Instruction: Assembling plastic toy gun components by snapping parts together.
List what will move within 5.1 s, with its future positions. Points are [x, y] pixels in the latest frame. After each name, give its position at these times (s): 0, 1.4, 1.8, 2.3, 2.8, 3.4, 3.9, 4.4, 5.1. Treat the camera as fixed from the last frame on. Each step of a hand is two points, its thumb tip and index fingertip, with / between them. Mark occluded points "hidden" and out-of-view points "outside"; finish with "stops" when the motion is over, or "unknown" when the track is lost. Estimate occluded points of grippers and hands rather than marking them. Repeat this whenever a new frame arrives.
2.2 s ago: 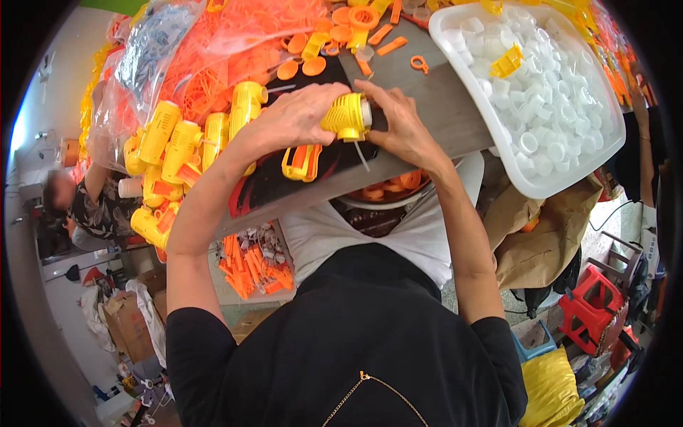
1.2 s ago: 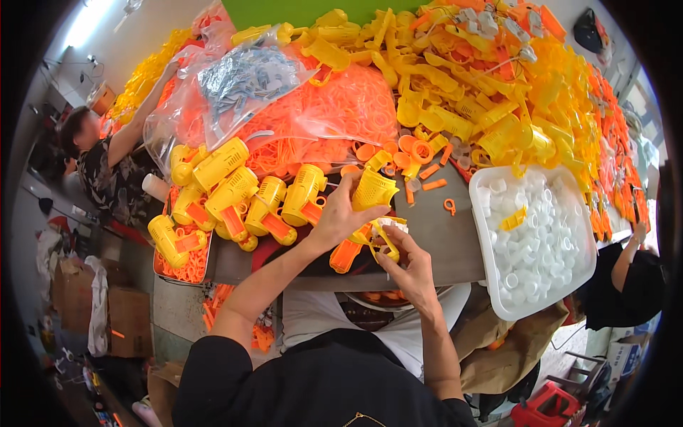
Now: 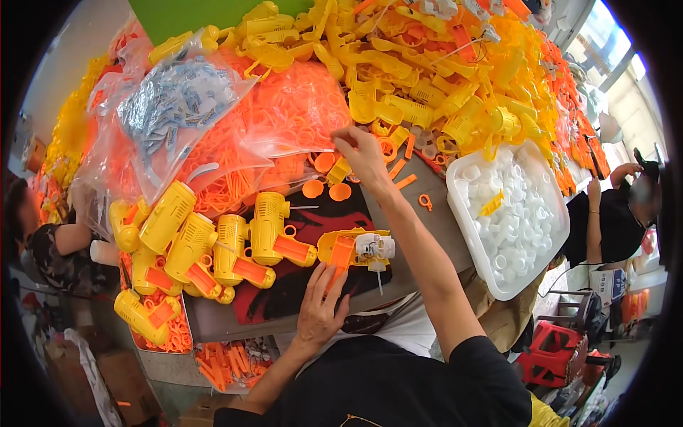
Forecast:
toy gun body with orange grip and white mechanism: [354, 249] [346, 247] [346, 245] [346, 246] [346, 247] [347, 246] [348, 250] [370, 265] [346, 270]
yellow toy gun half shell: hidden [498, 119] [538, 148] [441, 148] [392, 131] [400, 155] stops
yellow toy gun half shell: hidden hidden hidden hidden hidden [485, 107] [471, 135] [327, 284] [357, 248]
left hand: [344, 298]/[344, 274] [335, 296]/[336, 272] [333, 294]/[337, 272] [331, 294]/[336, 271] [331, 294]/[336, 271] [331, 294]/[336, 271] [333, 297]/[338, 275] [320, 290]/[331, 244] [357, 261]/[371, 225]
right hand: [333, 140]/[331, 135] [478, 125]/[502, 108] [547, 155]/[541, 137] [464, 162]/[453, 145] [425, 144]/[431, 125] [480, 113]/[487, 106] [480, 169]/[482, 163] [361, 316]/[355, 314] [384, 264]/[384, 215]

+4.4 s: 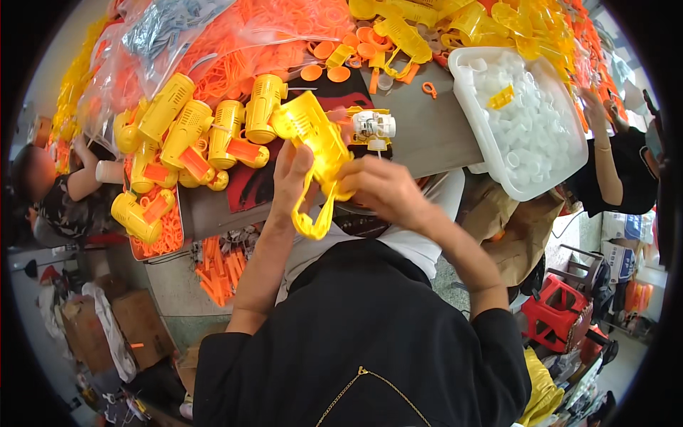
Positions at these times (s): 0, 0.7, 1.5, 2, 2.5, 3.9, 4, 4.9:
toy gun body with orange grip and white mechanism: [361, 127] [341, 149] [342, 148] [344, 148] [344, 147] [341, 149] stops
yellow toy gun half shell: [315, 149] [356, 132] [353, 134] stops
left hand: [302, 146]/[321, 110] [356, 145]/[371, 109] [344, 148]/[369, 113] [342, 151]/[367, 114] [344, 152]/[370, 115] [341, 153]/[369, 112] stops
right hand: [354, 196]/[345, 187] [386, 154]/[385, 99] [380, 154]/[380, 101] [380, 153]/[377, 103] [379, 153]/[378, 107] stops

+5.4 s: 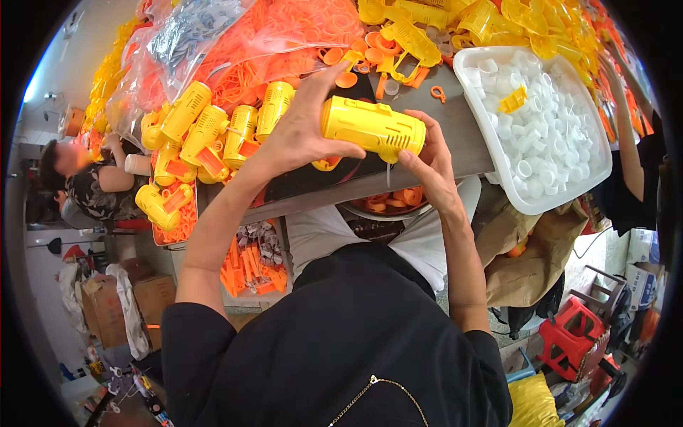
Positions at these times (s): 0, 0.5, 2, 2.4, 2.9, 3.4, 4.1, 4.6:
toy gun body with orange grip and white mechanism: [365, 139] [343, 138] [381, 119] [375, 123] [370, 126] [376, 125] [338, 128] [314, 121]
yellow toy gun half shell: [370, 124] [340, 133] [383, 114] [376, 118] [373, 121] [378, 122] [328, 118] [310, 122]
left hand: [357, 141]/[361, 70] [354, 155]/[340, 113] [390, 143]/[398, 85] [386, 144]/[385, 82] [376, 145]/[367, 91] [384, 148]/[376, 92] [347, 140]/[336, 88] [301, 145]/[302, 87]
right hand: [398, 152]/[406, 114] [336, 160]/[343, 99] [402, 107]/[403, 106] [391, 93]/[394, 80] [370, 117]/[373, 84] [378, 117]/[377, 85] [399, 131]/[404, 97] [374, 153]/[372, 123]

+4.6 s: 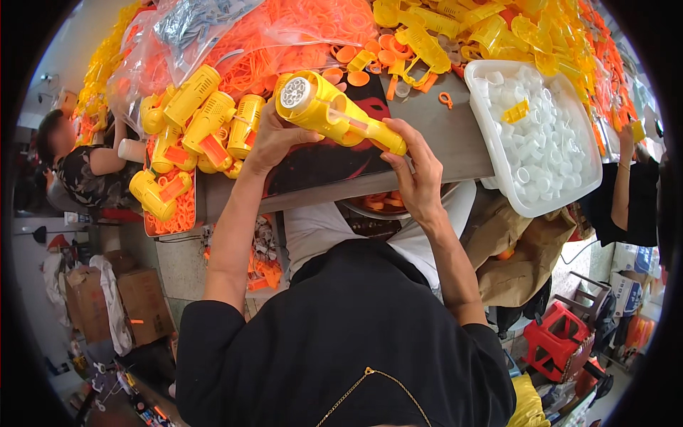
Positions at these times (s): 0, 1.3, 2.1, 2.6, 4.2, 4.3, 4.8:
toy gun body with orange grip and white mechanism: [333, 115] [374, 134] [374, 131] [367, 130] stops
yellow toy gun half shell: [329, 115] [377, 127] [358, 117] [275, 55] hidden hidden hidden
left hand: [321, 138]/[322, 79] [374, 137]/[402, 129] [371, 113]/[396, 110] [260, 77]/[252, 71] [361, 126]/[365, 113] [364, 129]/[364, 114] [366, 137]/[364, 117]
right hand: [388, 152]/[390, 122] [392, 133]/[383, 115] [406, 136]/[399, 121] [408, 129]/[410, 110] [372, 162]/[372, 144] [371, 160]/[370, 144] [374, 171]/[367, 148]

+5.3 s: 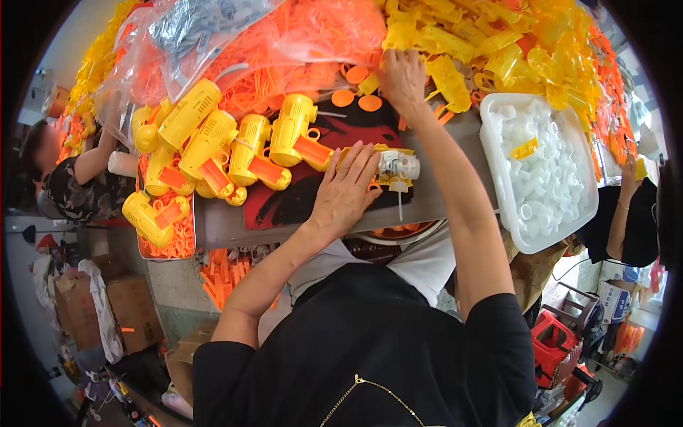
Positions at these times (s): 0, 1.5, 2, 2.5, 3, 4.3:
toy gun body with orange grip and white mechanism: [379, 168] [356, 176] stops
yellow toy gun half shell: [399, 41] [377, 162] stops
left hand: [376, 192]/[377, 154] [367, 175]/[386, 139] [370, 175]/[390, 140] [363, 180]/[387, 141] stops
right hand: [378, 69]/[387, 53] [399, 180]/[404, 131] [397, 181]/[399, 133] [397, 181]/[399, 135] [395, 180]/[399, 143] [395, 180]/[397, 147]

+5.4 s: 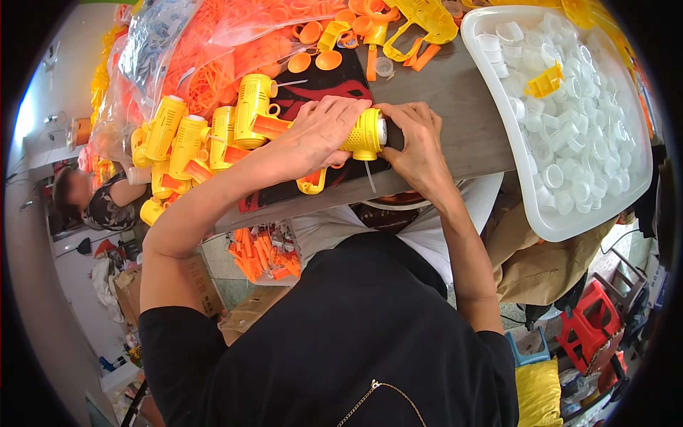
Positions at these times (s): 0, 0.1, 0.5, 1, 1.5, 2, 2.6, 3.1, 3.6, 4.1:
toy gun body with orange grip and white mechanism: [331, 153] [331, 154] [331, 150] [346, 138] [322, 138] [329, 138] [338, 148] [327, 147] [359, 123] [354, 126]
yellow toy gun half shell: [350, 133] [350, 134] [351, 128] [352, 126] [330, 126] [336, 127] [339, 140] [328, 140] [362, 116] [357, 120]
left hand: [341, 156]/[369, 106] [339, 155]/[367, 105] [346, 150]/[366, 99] [353, 140]/[379, 95] [302, 136]/[284, 112] [319, 149]/[297, 109] [329, 165]/[325, 119] [320, 169]/[306, 123] [374, 153]/[369, 70] [371, 147]/[364, 75]
right hand: [386, 148]/[379, 110] [384, 150]/[376, 110] [387, 148]/[377, 104] [357, 130]/[370, 97] [351, 143]/[361, 106] [354, 148]/[364, 108] [367, 140]/[365, 108] [355, 165]/[354, 103] [367, 137]/[380, 79] [370, 110]/[377, 103]

